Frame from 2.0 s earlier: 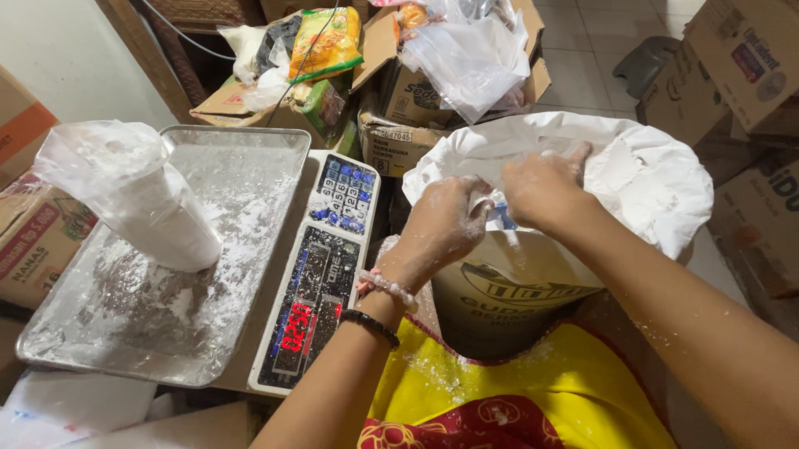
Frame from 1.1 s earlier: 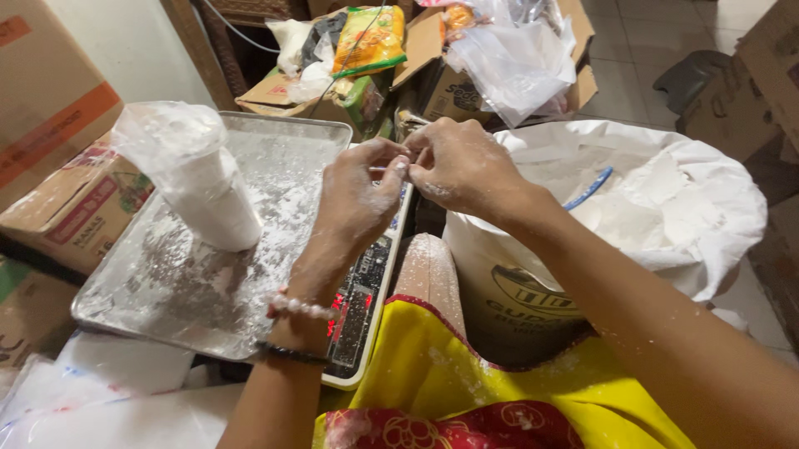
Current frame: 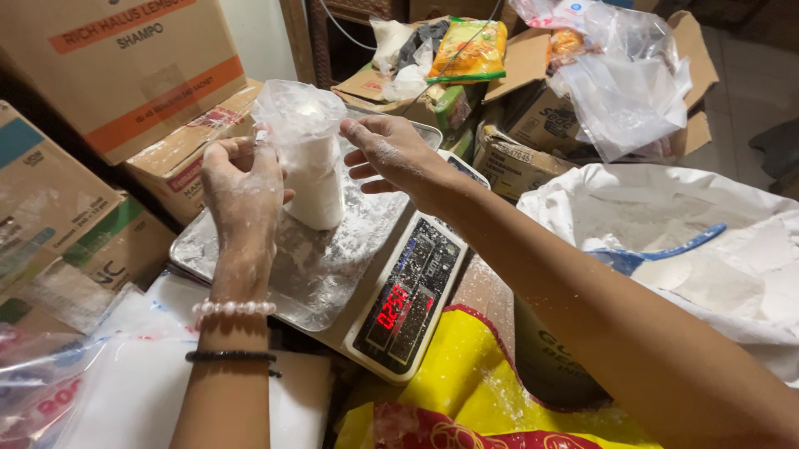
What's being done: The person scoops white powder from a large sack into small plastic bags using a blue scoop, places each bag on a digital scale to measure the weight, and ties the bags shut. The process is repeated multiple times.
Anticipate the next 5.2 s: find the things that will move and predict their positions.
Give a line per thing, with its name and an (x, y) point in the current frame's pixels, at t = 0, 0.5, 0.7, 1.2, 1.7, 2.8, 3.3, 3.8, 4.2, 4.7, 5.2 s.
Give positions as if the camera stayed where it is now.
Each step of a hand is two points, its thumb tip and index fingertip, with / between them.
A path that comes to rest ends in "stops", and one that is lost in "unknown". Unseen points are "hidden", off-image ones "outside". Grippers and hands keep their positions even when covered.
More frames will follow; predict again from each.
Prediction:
plastic bag of white powder: (308, 162) (308, 162) (303, 162) (302, 160) (297, 155) (298, 156) (304, 176) (312, 190) (315, 196) (312, 210) (310, 219)
left hand: (265, 125)/(261, 149) (251, 84)/(276, 116) (249, 99)/(273, 125) (258, 96)/(256, 92) (205, 72)/(196, 69) (207, 82)/(193, 74) (232, 102)/(219, 70) (296, 129)/(301, 136) (290, 114)/(296, 108) (303, 116)/(300, 143) (305, 130)/(284, 138)
right hand: (346, 124)/(342, 135) (322, 79)/(331, 107) (310, 95)/(322, 106) (313, 86)/(320, 83) (321, 74)/(313, 68) (315, 17)/outside (250, 140)/(263, 129) (245, 137)/(258, 128) (266, 118)/(261, 117) (260, 84)/(259, 118) (245, 104)/(229, 121)

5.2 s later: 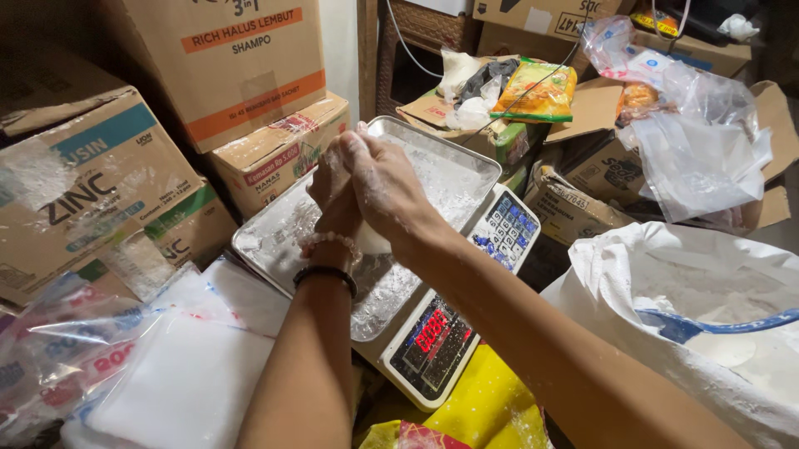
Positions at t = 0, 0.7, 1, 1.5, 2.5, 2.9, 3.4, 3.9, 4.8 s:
plastic bag of white powder: (370, 234) (381, 228) (387, 225) (394, 221) (373, 212) (370, 210) (385, 225) (374, 197) (367, 215)
left hand: (381, 152)/(358, 156) (361, 137)/(370, 166) (361, 142)/(371, 165) (380, 137)/(381, 157) (378, 148)/(379, 187) (373, 167)/(378, 131) (358, 179)/(361, 176) (369, 141)/(355, 160) (368, 159)/(357, 160)
right hand: (348, 127)/(327, 138) (351, 158)/(327, 173) (350, 170)/(328, 194) (408, 150)/(411, 104) (409, 153)/(414, 155) (384, 152)/(383, 152) (387, 152)/(393, 154) (375, 127)/(361, 139) (377, 173)/(362, 181)

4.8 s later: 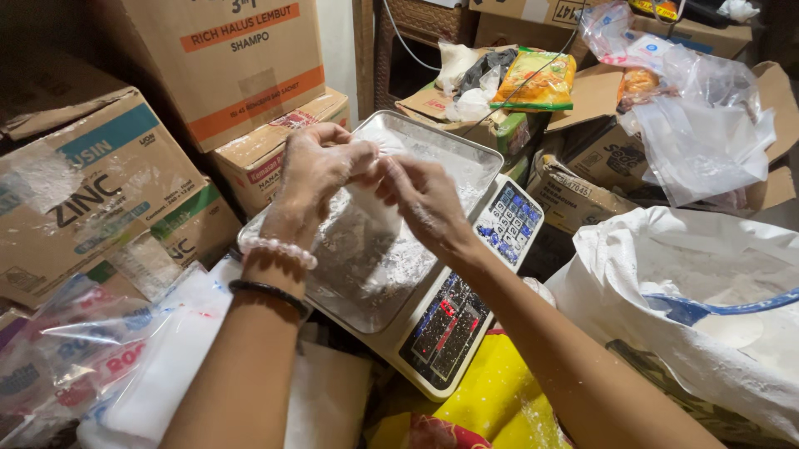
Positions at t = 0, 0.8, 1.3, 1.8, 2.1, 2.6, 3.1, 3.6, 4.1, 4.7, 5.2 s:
plastic bag of white powder: (372, 206) (377, 217) (376, 213) (376, 212) (376, 217) (380, 217) (379, 217) (384, 210) (393, 206) (381, 198) (379, 200)
left hand: (371, 149)/(360, 150) (369, 181)/(371, 172) (377, 167)/(375, 160) (375, 158)/(371, 159) (371, 160)/(369, 160) (356, 148)/(365, 152) (370, 137)/(367, 142) (370, 162)/(387, 138) (393, 148)/(387, 150) (362, 158)/(363, 157) (340, 151)/(366, 160)
right hand: (380, 162)/(365, 172) (378, 181)/(396, 109) (386, 164)/(382, 141) (377, 153)/(377, 152) (375, 148)/(378, 144) (377, 153)/(384, 142) (371, 158)/(389, 163) (381, 145)/(384, 138) (378, 128)/(392, 137) (406, 149)/(385, 195) (420, 147)/(392, 184)

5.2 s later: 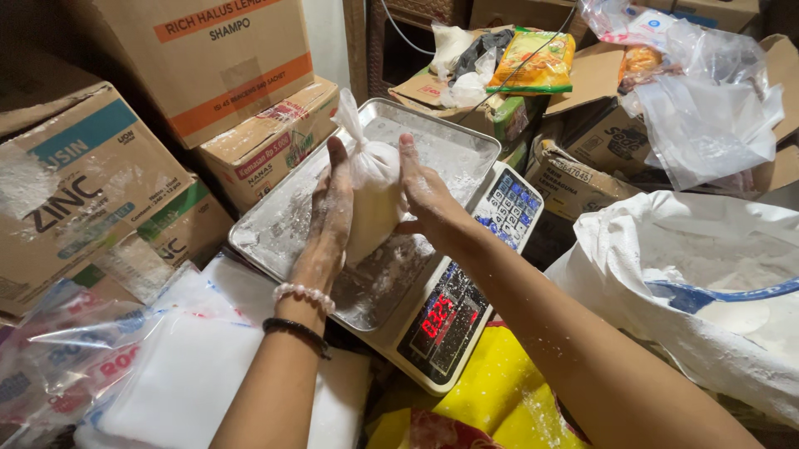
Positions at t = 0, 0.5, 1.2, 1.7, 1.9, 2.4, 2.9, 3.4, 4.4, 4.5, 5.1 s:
plastic bag of white powder: (371, 193) (397, 203) (505, 237) (681, 292) (768, 337) outside outside hidden hidden hidden hidden
left hand: (326, 144)/(356, 152) (333, 143)/(396, 165) (464, 160)/(520, 205) (688, 202)/(695, 254) (792, 233)/(741, 277) outside outside outside (766, 254)/(776, 281) (724, 242)/(738, 267) (504, 214)/(530, 229)
right hand: (411, 136)/(385, 176) (423, 144)/(425, 201) (561, 176)/(507, 184) (797, 269)/(696, 261) outside/(795, 293) outside outside outside outside outside/(760, 261) (596, 239)/(535, 221)

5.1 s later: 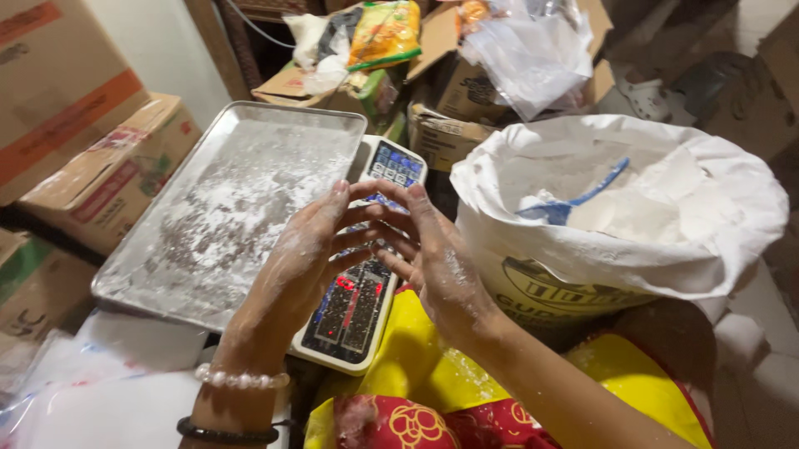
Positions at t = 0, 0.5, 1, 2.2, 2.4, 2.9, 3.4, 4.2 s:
empty clear plastic bag: hidden hidden hidden (192, 447) (165, 406) (169, 260) (206, 210) (184, 213)
left hand: (338, 187)/(377, 194) (202, 255)/(245, 250) (130, 346)/(164, 340) (163, 387)/(201, 394) (142, 400)/(189, 370) (144, 369)/(167, 370) (125, 287)/(142, 294) (211, 195)/(207, 243)
right hand: (420, 186)/(376, 186) (244, 285)/(230, 257) outside (213, 441)/(179, 429) (138, 367)/(141, 358) (157, 121)/(173, 128) (280, 113)/(291, 98) (231, 200)/(229, 194)

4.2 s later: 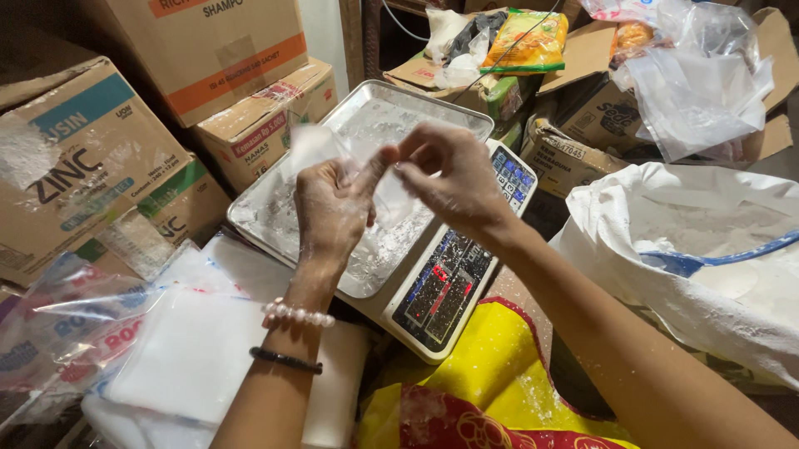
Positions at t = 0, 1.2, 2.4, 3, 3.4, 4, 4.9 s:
empty clear plastic bag: (356, 168) (398, 169) (461, 195) (461, 152) (518, 167) (557, 219) (599, 227)
left hand: (384, 158)/(365, 200) (360, 164)/(369, 175) (407, 147)/(444, 172) (469, 132)/(471, 143) (496, 194)/(529, 152) (528, 229)/(557, 189) (574, 215)/(588, 185)
right hand: (397, 167)/(396, 161) (435, 162)/(432, 165) (481, 167)/(458, 168) (491, 181)/(498, 146) (538, 195)/(543, 148) (585, 238)/(579, 221) (717, 248)/(728, 237)

